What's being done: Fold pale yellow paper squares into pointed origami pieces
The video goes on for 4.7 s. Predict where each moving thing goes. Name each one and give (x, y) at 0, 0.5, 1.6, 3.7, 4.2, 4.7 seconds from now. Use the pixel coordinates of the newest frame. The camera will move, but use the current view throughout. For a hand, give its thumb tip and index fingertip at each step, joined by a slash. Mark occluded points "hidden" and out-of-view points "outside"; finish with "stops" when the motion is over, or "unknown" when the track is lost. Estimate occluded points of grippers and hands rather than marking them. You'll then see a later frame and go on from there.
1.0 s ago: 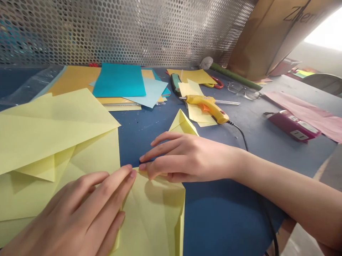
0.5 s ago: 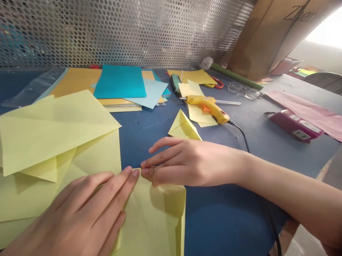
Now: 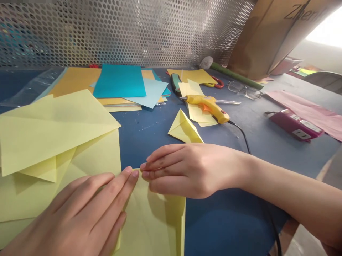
partly folded pale yellow paper square: (150, 217) (150, 220) (151, 218) (147, 219) (144, 233) outside
left hand: (117, 213)/(137, 186) (113, 216)/(137, 182) (115, 211)/(136, 178) (121, 229)/(132, 209) unknown
right hand: (152, 181)/(153, 187) (159, 172)/(147, 183) (155, 171)/(145, 181) (161, 238)/(163, 218) (161, 234)/(179, 225) outside/(162, 243)

